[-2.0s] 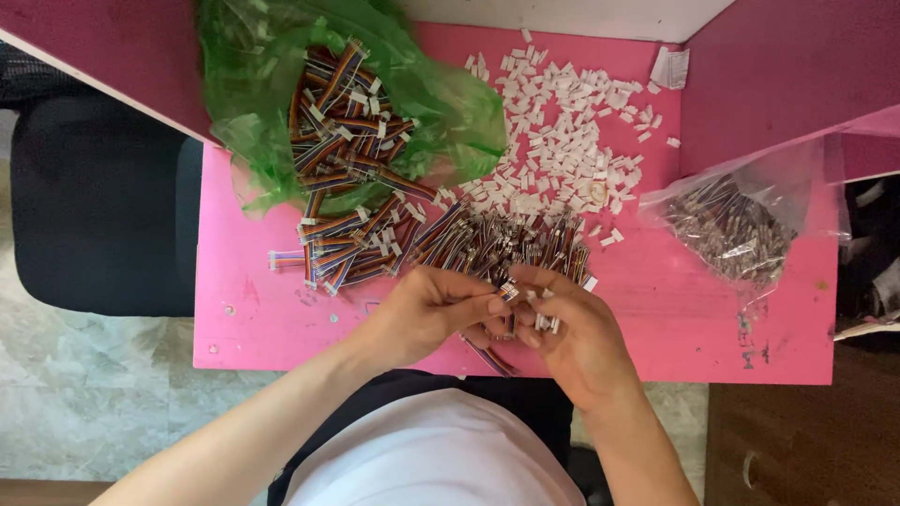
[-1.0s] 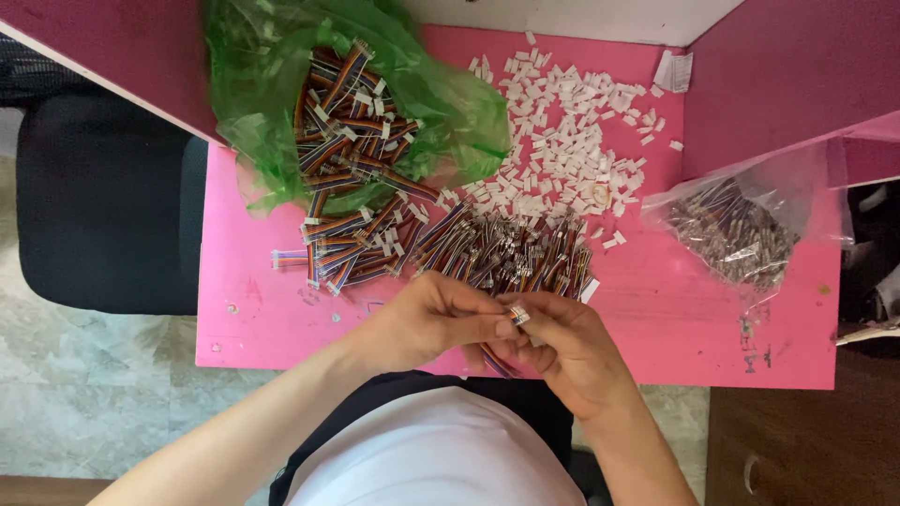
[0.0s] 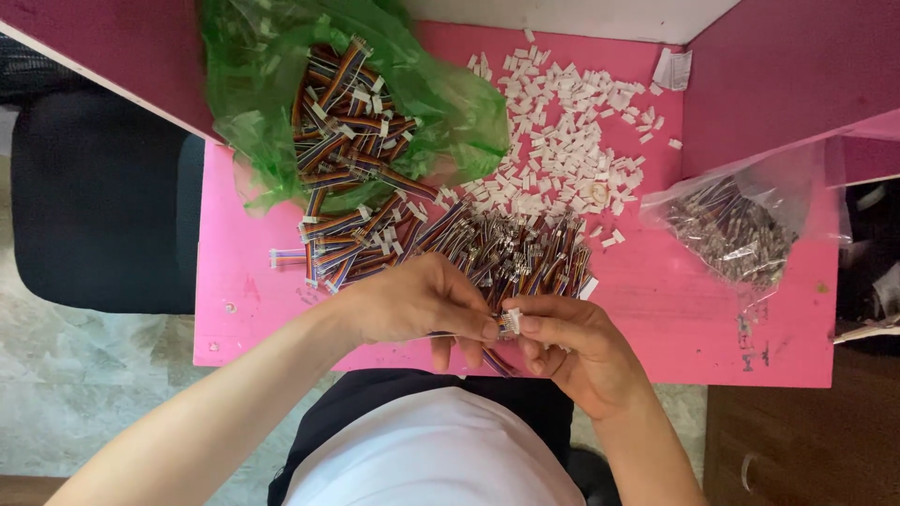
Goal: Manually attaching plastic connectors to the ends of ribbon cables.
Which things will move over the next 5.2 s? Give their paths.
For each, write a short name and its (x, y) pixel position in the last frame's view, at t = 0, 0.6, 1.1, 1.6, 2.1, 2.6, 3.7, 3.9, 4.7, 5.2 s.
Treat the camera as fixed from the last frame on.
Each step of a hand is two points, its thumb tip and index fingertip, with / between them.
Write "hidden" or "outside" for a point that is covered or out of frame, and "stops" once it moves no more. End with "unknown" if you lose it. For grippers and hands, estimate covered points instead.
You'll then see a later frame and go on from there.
multicolored ribbon cable: (461, 332) (464, 326) (465, 324) (477, 312) (463, 311) (404, 267) hidden hidden hidden hidden
multicolored ribbon cable: hidden hidden hidden hidden hidden hidden (510, 283) (504, 269) (498, 337) (484, 313)
white plastic connector: (512, 322) (509, 323) (508, 322) (505, 311) (495, 314) (435, 262) hidden hidden hidden hidden
handful of white connectors: hidden hidden (552, 325) (549, 318) (537, 321) hidden hidden hidden hidden (540, 306)
left hand: (489, 333)/(486, 347) (494, 332)/(490, 343) (493, 332)/(483, 345) (488, 322)/(488, 333) (473, 324)/(476, 323) (416, 280)/(423, 282) (517, 301)/(523, 307) (510, 279)/(527, 281) (524, 319)/(541, 325) (511, 294)/(524, 303)
right hand: (537, 324)/(515, 307) (530, 325)/(511, 307) (519, 327)/(509, 312) (512, 317)/(507, 303) (501, 324)/(497, 306) (550, 290)/(534, 305) (510, 327)/(502, 330) (510, 322)/(507, 330) (536, 285)/(511, 287) (553, 281)/(520, 258)

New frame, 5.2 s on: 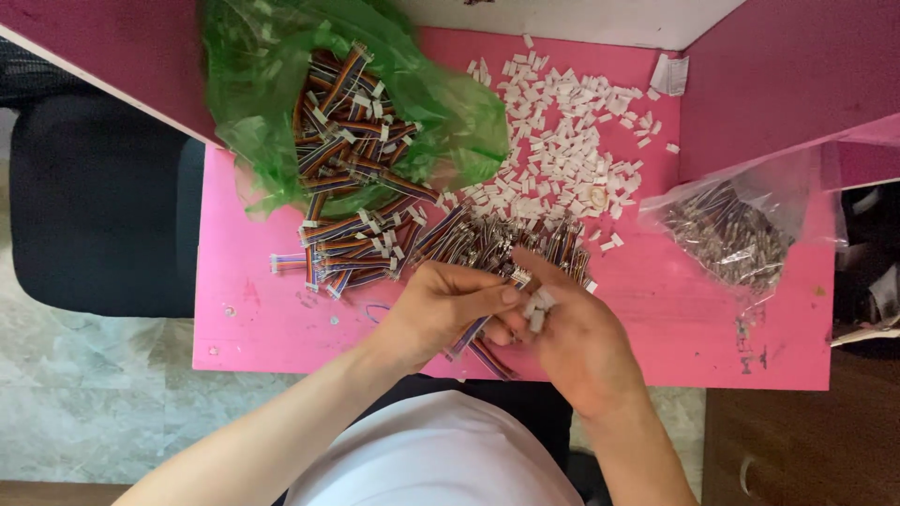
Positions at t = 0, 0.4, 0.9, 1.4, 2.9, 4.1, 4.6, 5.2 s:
multicolored ribbon cable: (484, 316) (461, 343) (483, 348) (453, 349) (470, 323) hidden hidden hidden
multicolored ribbon cable: (491, 360) (491, 360) (491, 360) (491, 360) (491, 360) (480, 279) (496, 265) (493, 339)
white plastic connector: hidden (516, 316) (520, 338) (512, 333) (499, 321) hidden hidden hidden
handful of white connectors: (539, 309) (551, 331) (542, 351) (549, 359) (543, 332) hidden hidden hidden
left hand: (510, 297)/(523, 306) (496, 332)/(503, 347) (497, 348)/(507, 360) (488, 345)/(495, 357) (479, 329)/(472, 328) (494, 301)/(504, 308) (504, 295)/(514, 299) (513, 319)/(526, 331)
right hand: (552, 285)/(519, 262) (535, 318)/(518, 293) (531, 328)/(511, 317) (535, 336)/(511, 321) (501, 326)/(497, 312) (522, 323)/(499, 323) (526, 313)/(529, 339) (544, 288)/(519, 299)

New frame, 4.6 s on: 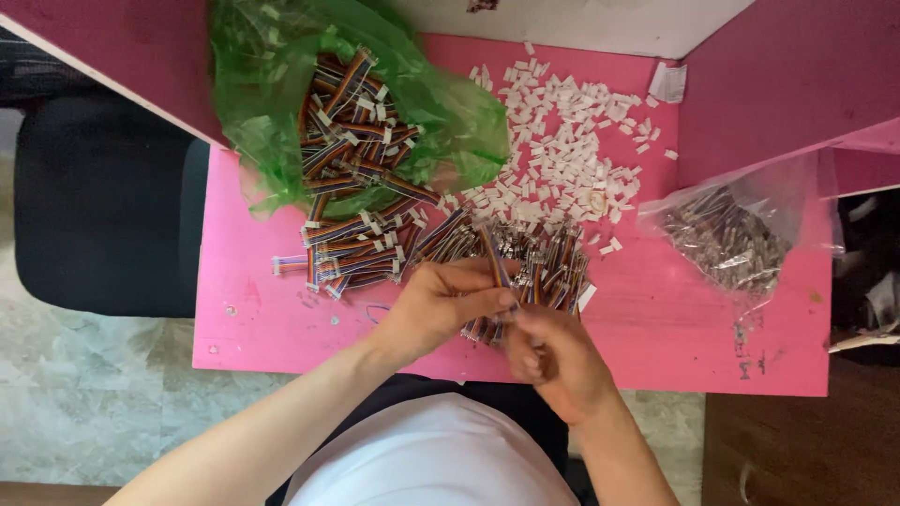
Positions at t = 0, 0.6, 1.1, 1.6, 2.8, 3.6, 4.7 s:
multicolored ribbon cable: (496, 267) (494, 340) (473, 315) (480, 357) (450, 342) (471, 325) (352, 247)
left hand: (504, 297)/(514, 301) (513, 321)/(527, 332) (497, 289)/(510, 307) (500, 352)/(506, 366) (485, 345)/(482, 358) (487, 332)/(480, 348) (380, 250)/(383, 219)
right hand: (526, 315)/(529, 341) (544, 290)/(519, 301) (544, 307)/(516, 275) (526, 309)/(514, 310) (527, 332)/(507, 324) (510, 331)/(504, 323) (523, 323)/(543, 335)

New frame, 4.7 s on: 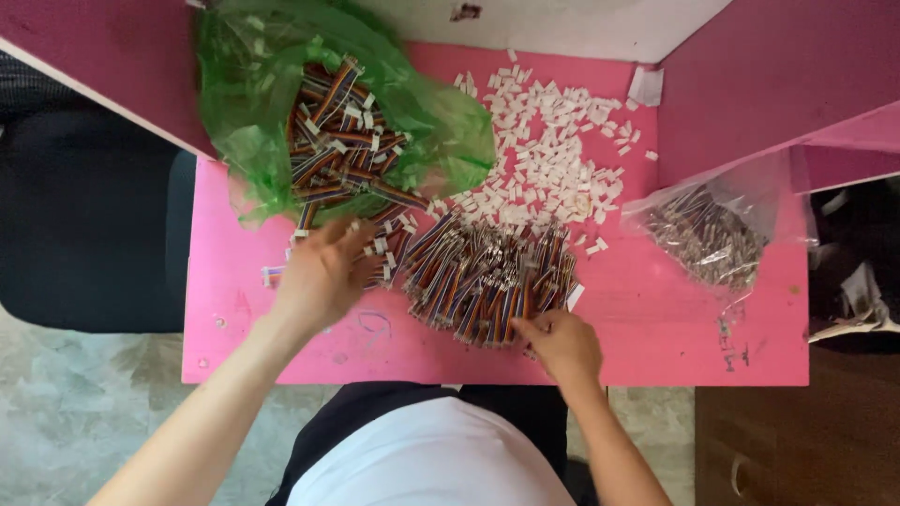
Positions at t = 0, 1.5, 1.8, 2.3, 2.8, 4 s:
multicolored ribbon cable: hidden (537, 327) (525, 307) (516, 325) (514, 335) (502, 323)
white plastic connector: hidden hidden hidden (542, 306) (549, 326) (539, 316)
left hand: (373, 255)/(374, 224) (568, 316)/(572, 330) (543, 277)/(556, 291) (542, 319)/(551, 329) (545, 333)/(553, 343) (528, 322)/(529, 331)
right hand: (516, 322)/(536, 334) (568, 285)/(541, 290) (568, 270)/(535, 253) (543, 333)/(524, 324) (554, 321)/(530, 309) (557, 317)/(541, 304)

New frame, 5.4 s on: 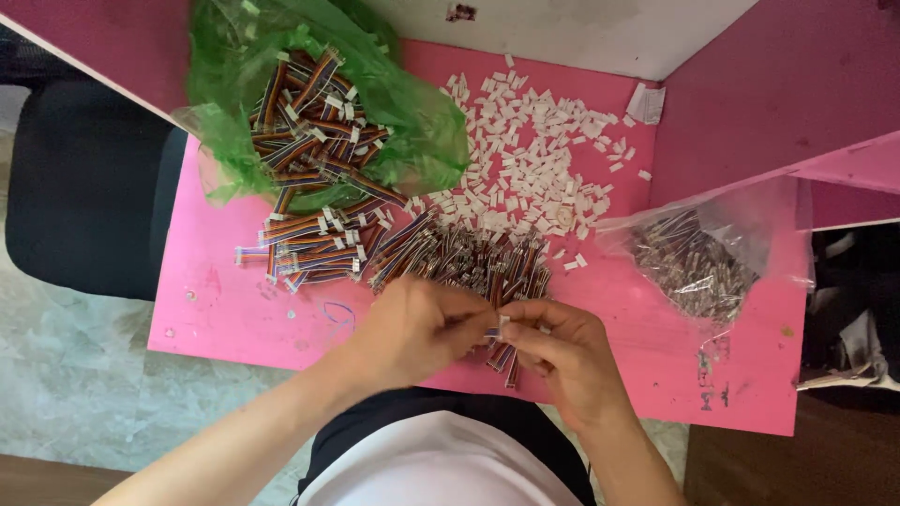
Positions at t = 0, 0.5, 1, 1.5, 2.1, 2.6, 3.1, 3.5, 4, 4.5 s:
multicolored ribbon cable: (471, 327) (469, 326) (457, 329) (454, 327) (448, 327) (324, 254) (311, 250) stops
multicolored ribbon cable: hidden hidden hidden hidden hidden (520, 344) (529, 354) (525, 311) (507, 360) (479, 343)
white plastic connector: (503, 327) (501, 326) (491, 329) (487, 327) (479, 331) (355, 270) (337, 215) stops
left hand: (481, 330)/(482, 334) (481, 340)/(474, 343) (471, 342)/(468, 347) (466, 335)/(459, 341) (460, 333)/(460, 343) (355, 250)/(360, 242) (483, 360)/(484, 362) (524, 335)/(535, 338) (529, 355)/(535, 366) (502, 330)/(516, 337)
right hand: (512, 330)/(506, 315) (507, 331)/(503, 317) (496, 336)/(492, 323) (493, 335)/(488, 323) (483, 341)/(481, 328) (535, 339)/(554, 361) (548, 370)/(546, 391) (525, 358)/(514, 360) (541, 313)/(521, 315) (537, 334)/(520, 294)

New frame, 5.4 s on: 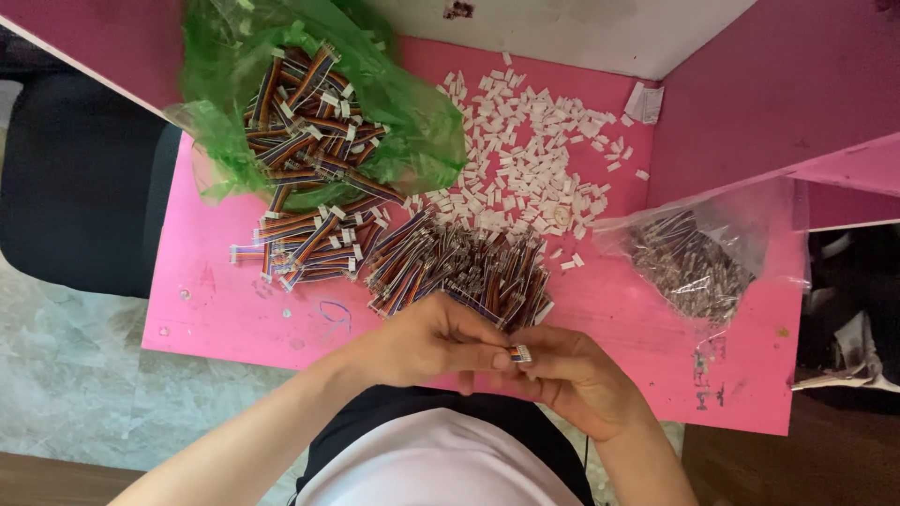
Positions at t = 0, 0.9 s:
multicolored ribbon cable: (481, 357) (471, 339)
left hand: (503, 361)/(510, 369) (494, 351)/(488, 355)
right hand: (530, 363)/(511, 347) (535, 344)/(517, 328)

